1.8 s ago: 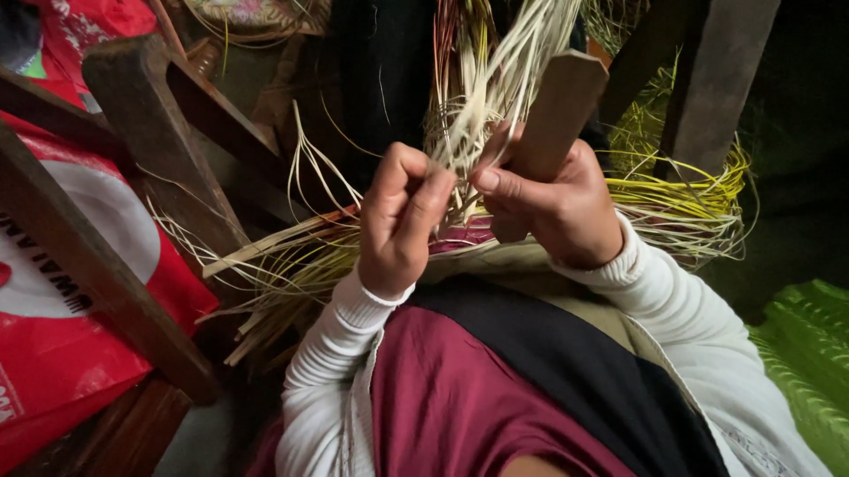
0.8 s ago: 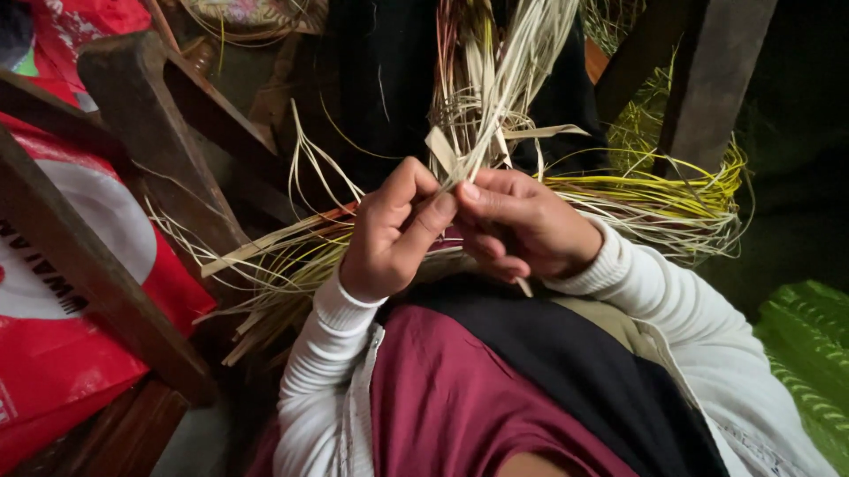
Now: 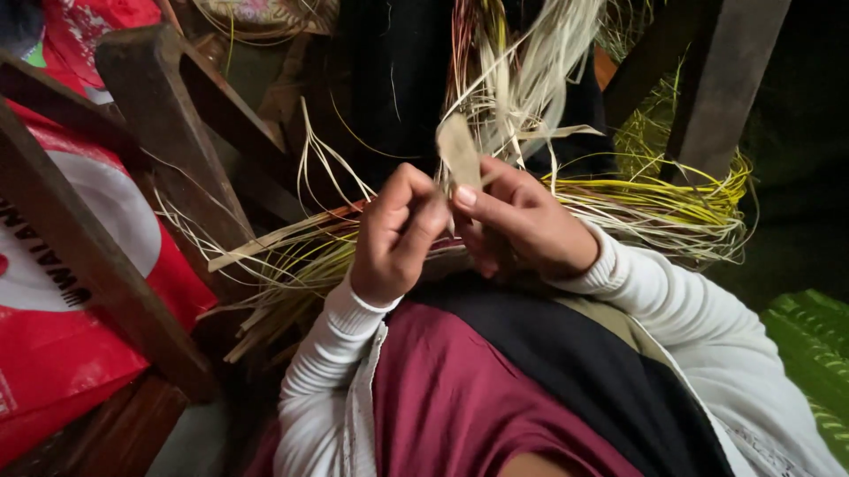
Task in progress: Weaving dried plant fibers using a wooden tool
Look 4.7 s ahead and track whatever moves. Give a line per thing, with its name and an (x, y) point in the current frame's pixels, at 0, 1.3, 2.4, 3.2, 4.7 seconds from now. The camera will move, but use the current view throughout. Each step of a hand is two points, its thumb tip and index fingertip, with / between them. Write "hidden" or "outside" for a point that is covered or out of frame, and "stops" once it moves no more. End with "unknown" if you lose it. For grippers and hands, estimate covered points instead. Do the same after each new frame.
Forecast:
flat wooden scraper tool: (470, 186) (576, 148) (458, 184) (552, 170) (531, 171)
bunch of pale dried fiber strips: (511, 73) (547, 125) (527, 115) (548, 131) (544, 118)
left hand: (440, 198)/(439, 211) (440, 222)/(421, 232) (447, 210)/(446, 223) (438, 236)/(437, 240) (448, 237)/(443, 245)
right hand: (459, 192)/(446, 193) (577, 131)/(534, 173) (463, 203)/(445, 201) (557, 147)/(532, 181) (531, 196)/(532, 194)

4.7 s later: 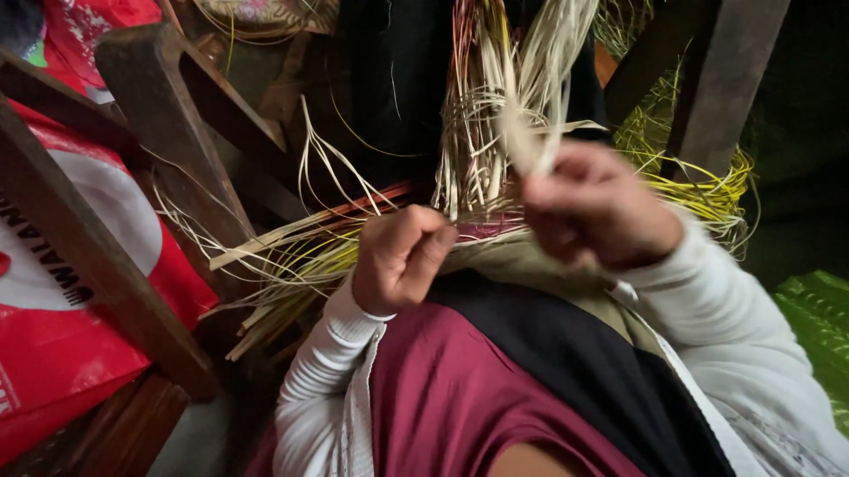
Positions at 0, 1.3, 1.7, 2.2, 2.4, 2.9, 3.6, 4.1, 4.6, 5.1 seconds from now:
flat wooden scraper tool: (533, 166) (539, 108) (515, 234) (433, 217) (420, 217) (516, 83) (518, 103) (489, 199) (536, 160) (474, 164)
bunch of pale dried fiber strips: (547, 113) (524, 101) (522, 112) (551, 102) (547, 94) (529, 108) (539, 58) (553, 62) (488, 18) (542, 73)
left hand: (451, 233)/(445, 241) (437, 216)/(442, 221) (457, 214)/(450, 208) (453, 223)/(444, 228) (453, 222)/(443, 221) (489, 277)/(469, 288) (497, 246)/(482, 251) (476, 228)/(479, 208) (404, 177)/(421, 163) (470, 209)/(464, 214)
right hand: (534, 191)/(534, 189) (546, 131)/(529, 79) (499, 246)/(485, 199) (439, 197)/(464, 202) (437, 172)/(462, 188) (465, 68)/(515, 78) (487, 69)/(533, 120) (446, 180)/(488, 185) (545, 189)/(530, 181) (477, 189)/(471, 199)

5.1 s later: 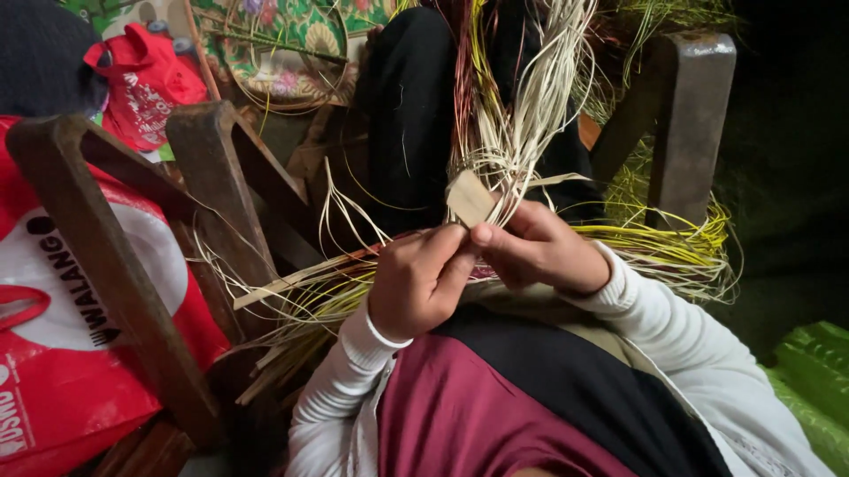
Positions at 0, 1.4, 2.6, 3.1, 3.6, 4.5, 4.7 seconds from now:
flat wooden scraper tool: (478, 212) (470, 229) (474, 218) (570, 174) (555, 182) (518, 198) (484, 218)
bunch of pale dried fiber strips: (531, 139) (545, 150) (547, 150) (557, 165) (552, 156) (538, 146) (543, 147)
left hand: (474, 249)/(469, 254) (463, 264)/(459, 265) (467, 262)/(455, 267) (455, 253)/(448, 263) (439, 258)/(436, 271) (466, 258)/(461, 267) (475, 264)/(467, 267)
right hand: (481, 233)/(476, 242) (486, 241)/(470, 239) (480, 245)/(476, 245) (577, 178)/(541, 182) (560, 186)/(526, 191) (518, 225)/(507, 225) (491, 243)/(487, 239)

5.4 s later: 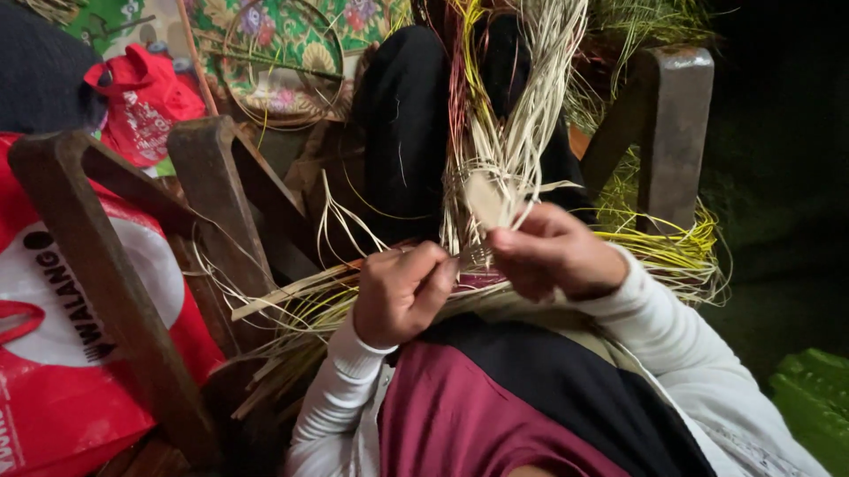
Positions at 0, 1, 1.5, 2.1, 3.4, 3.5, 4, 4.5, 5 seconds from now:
flat wooden scraper tool: (494, 212) (459, 224) (520, 165) (518, 216) (557, 170) (576, 165) (561, 228) (593, 183) (535, 184)
bunch of pale dried fiber strips: (537, 139) (531, 145) (538, 130) (528, 148) (531, 140) (544, 130) (515, 129) (498, 119) (495, 124)
left hand: (448, 265)/(443, 279) (449, 260)/(441, 272) (429, 238)/(427, 245) (447, 266)/(449, 281) (442, 251)/(449, 265) (431, 250)/(439, 262) (435, 229)/(451, 220) (432, 219)/(440, 213) (411, 208)/(441, 220)
right hand: (500, 238)/(493, 245) (464, 248)/(462, 230) (524, 185)/(503, 179) (532, 217)/(517, 244) (550, 188)/(532, 191) (579, 157)/(543, 168) (512, 266)/(510, 259) (534, 192)/(540, 174) (489, 169)/(495, 162)

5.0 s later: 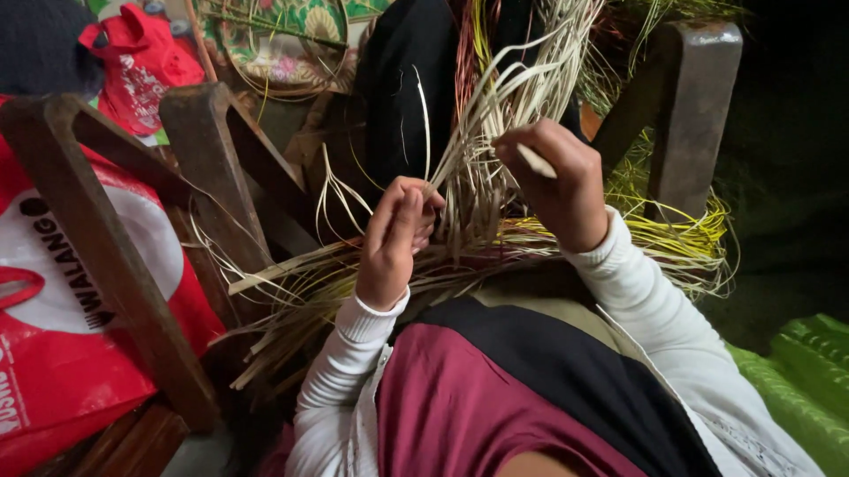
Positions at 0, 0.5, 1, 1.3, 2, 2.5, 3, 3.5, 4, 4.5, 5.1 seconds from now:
flat wooden scraper tool: (541, 166) (532, 239) (510, 247) (483, 284) (540, 182) (526, 180) (557, 156) (560, 143) (530, 181) (523, 181) (547, 174)
bunch of pale dried fiber strips: (501, 99) (529, 95) (534, 88) (532, 88) (532, 118) (514, 128) (517, 132) (506, 139) (508, 120) (520, 128) (494, 122)
left hand: (409, 187)/(441, 201) (435, 192)/(464, 200) (469, 194)/(476, 189) (453, 185)/(468, 184) (445, 224)/(445, 222) (441, 231)/(437, 233) (429, 252)/(422, 253) (384, 234)/(353, 196) (458, 195)/(457, 189) (470, 204)/(471, 201) (430, 192)/(440, 198)
right hand: (494, 149)/(500, 141) (484, 195)/(481, 174) (490, 179)/(489, 175) (453, 253)/(473, 247) (478, 208)/(485, 189) (466, 201)/(480, 193) (498, 177)/(485, 166) (495, 154)/(505, 166) (535, 176)/(525, 159) (487, 189)/(489, 183) (523, 190)/(513, 139)

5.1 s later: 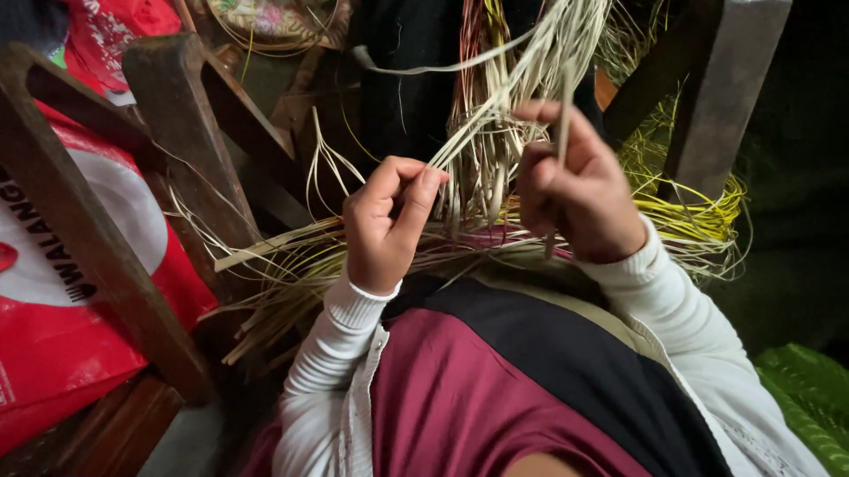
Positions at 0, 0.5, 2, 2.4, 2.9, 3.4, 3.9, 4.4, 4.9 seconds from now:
flat wooden scraper tool: (560, 156) (476, 176) (504, 184) (555, 159) (547, 166) (503, 223) (484, 188) (469, 237) (512, 145)
bunch of pale dried fiber strips: (504, 95) (521, 105) (521, 108) (550, 113) (541, 99) (513, 93) (513, 116) (501, 133) (518, 118)
left hand: (429, 174)/(441, 181) (461, 204)/(463, 209) (441, 180)/(455, 191) (477, 192)/(478, 207) (460, 187)/(470, 196) (412, 188)/(429, 190) (431, 211)/(431, 225) (427, 224)/(439, 210) (430, 218)/(437, 232)
right hand: (533, 175)/(524, 115) (470, 198)/(464, 207) (499, 195)/(486, 176) (507, 188)/(506, 185) (503, 180)/(496, 189) (509, 218)/(451, 175) (494, 206)/(465, 164) (481, 246)/(433, 193) (523, 156)/(500, 133)

